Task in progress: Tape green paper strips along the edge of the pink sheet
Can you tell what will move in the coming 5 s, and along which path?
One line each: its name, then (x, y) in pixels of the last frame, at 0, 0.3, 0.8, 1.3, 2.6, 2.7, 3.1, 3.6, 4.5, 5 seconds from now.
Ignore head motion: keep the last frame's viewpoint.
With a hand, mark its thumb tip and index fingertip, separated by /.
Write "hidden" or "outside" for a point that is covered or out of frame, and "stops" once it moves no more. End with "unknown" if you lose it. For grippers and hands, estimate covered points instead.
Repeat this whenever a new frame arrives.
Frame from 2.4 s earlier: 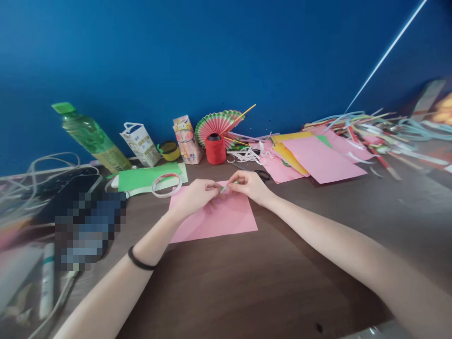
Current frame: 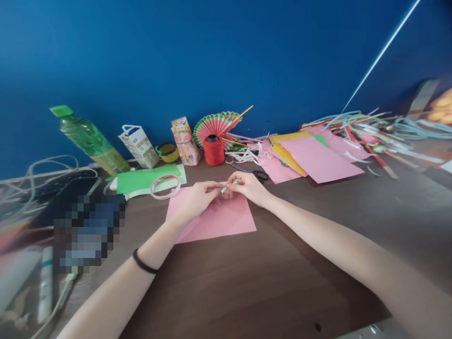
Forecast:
green paper strip: (223, 191) (224, 191) (223, 190) (223, 189) (223, 187) (223, 187) (215, 205) (211, 209) (223, 188) (224, 186)

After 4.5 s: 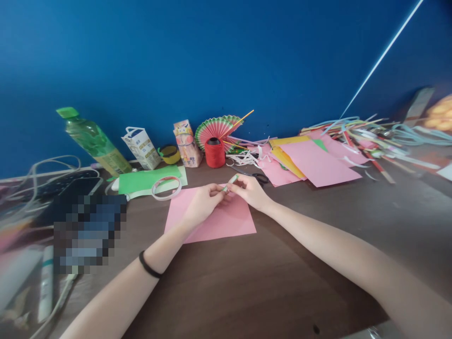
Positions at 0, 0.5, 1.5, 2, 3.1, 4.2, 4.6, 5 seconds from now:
green paper strip: (224, 190) (225, 189) (207, 202) (206, 191) (179, 197) stops
white tape roll: (167, 188) (167, 188) (173, 185) (189, 168) (217, 182) (212, 177) (212, 177) (214, 180)
left hand: (201, 192)/(205, 192) (202, 190)/(204, 194) (154, 190)/(152, 190) (171, 171)/(169, 172) (199, 193)/(203, 172) (198, 188)/(199, 174) (197, 189)/(199, 175) (199, 193)/(202, 179)
right hand: (203, 184)/(205, 189) (204, 185)/(206, 190) (216, 186)/(208, 181) (218, 182)/(207, 177) (208, 192)/(195, 173) (207, 195)/(196, 180) (207, 194)/(200, 183) (203, 191)/(202, 189)

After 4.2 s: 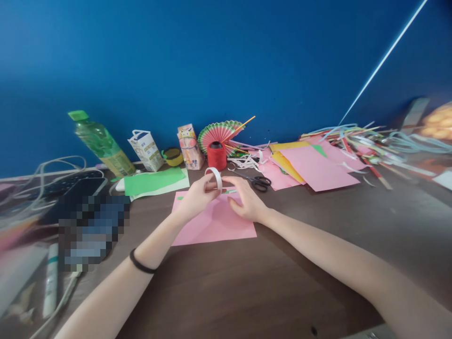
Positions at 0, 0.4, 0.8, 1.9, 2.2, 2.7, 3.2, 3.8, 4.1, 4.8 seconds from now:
left hand: (200, 190)/(201, 176) (199, 191)/(201, 177) (201, 195)/(204, 181) (197, 190)/(194, 171) (195, 187)/(195, 172) (198, 190)/(204, 190) (195, 190)/(200, 184) (191, 185)/(199, 174) (195, 189)/(199, 172) (193, 191)/(199, 174)
right hand: (208, 198)/(198, 183) (208, 196)/(202, 185) (205, 193)/(204, 191) (203, 195)/(204, 197) (204, 195)/(204, 195) (204, 191)/(201, 191) (203, 194)/(201, 198) (204, 195)/(201, 195) (209, 189)/(206, 190) (211, 186)/(209, 189)

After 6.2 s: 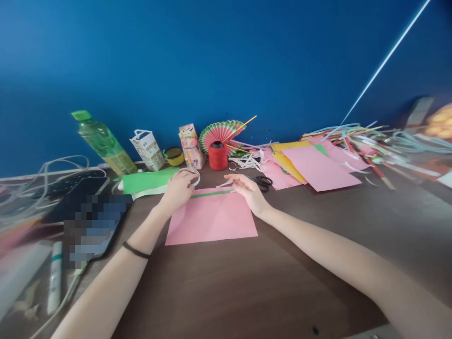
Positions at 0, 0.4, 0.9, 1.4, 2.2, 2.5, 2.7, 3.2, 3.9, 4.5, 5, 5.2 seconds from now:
short piece of white tape: (223, 185) (217, 187) (217, 184) (213, 189) (217, 196) stops
left hand: (168, 183)/(177, 178) (187, 183)/(187, 185) (187, 186)/(185, 192) (179, 187)/(178, 193) (188, 193)/(185, 198) (184, 194)/(183, 199) stops
right hand: (209, 185)/(205, 183) (209, 191)/(200, 185) (209, 190)/(196, 180) (210, 196)/(199, 177) (220, 192)/(211, 178) (219, 192)/(209, 182) (219, 192)/(209, 183) (219, 192)/(208, 185) (217, 193)/(206, 189) (213, 196)/(200, 193) (213, 197)/(199, 196) (212, 198)/(198, 198)

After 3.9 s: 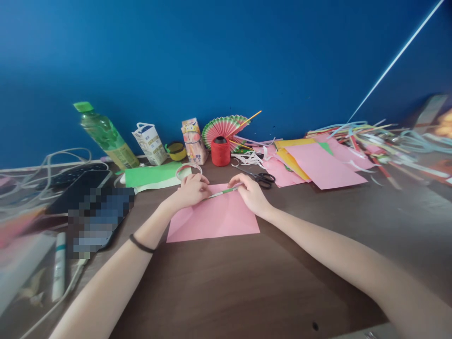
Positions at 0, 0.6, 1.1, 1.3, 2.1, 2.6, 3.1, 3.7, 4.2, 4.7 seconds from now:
left hand: (186, 192)/(185, 196) (186, 192)/(185, 196) (186, 191)/(185, 197) (187, 192)/(183, 198) (193, 192)/(190, 196) (192, 194)/(192, 197) (192, 193)/(189, 198) (193, 193)/(187, 194) (188, 190)/(191, 193) (175, 178)/(179, 179)
right hand: (219, 189)/(208, 185) (215, 192)/(201, 189) (215, 194)/(201, 192) (214, 195)/(200, 194) (203, 193)/(201, 194) (203, 194)/(198, 194) (204, 194)/(200, 197) (202, 194)/(199, 197) (204, 190)/(203, 195) (209, 188)/(208, 194)

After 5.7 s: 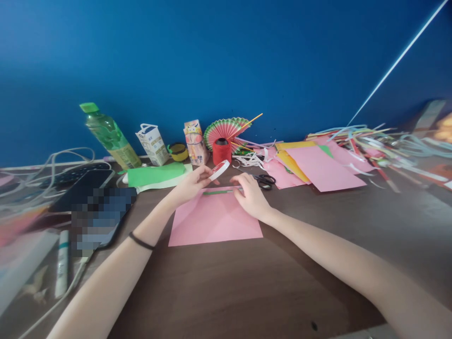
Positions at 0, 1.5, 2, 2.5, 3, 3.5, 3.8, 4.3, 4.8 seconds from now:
white tape roll: (219, 170) (214, 179) (213, 180) (214, 179) stops
left hand: (190, 179)/(189, 178) (196, 190)/(199, 191) (194, 189)/(192, 193) (192, 191)/(201, 188) (194, 192)/(203, 188) (192, 192)/(203, 186) (193, 189)/(203, 190) (192, 190)/(202, 187) (194, 186)/(203, 185)
right hand: (213, 188)/(207, 183) (213, 192)/(200, 180) (215, 193)/(199, 177) (216, 195)/(203, 174) (207, 191)/(206, 189) (208, 189)/(209, 191) (208, 188)/(210, 190) stops

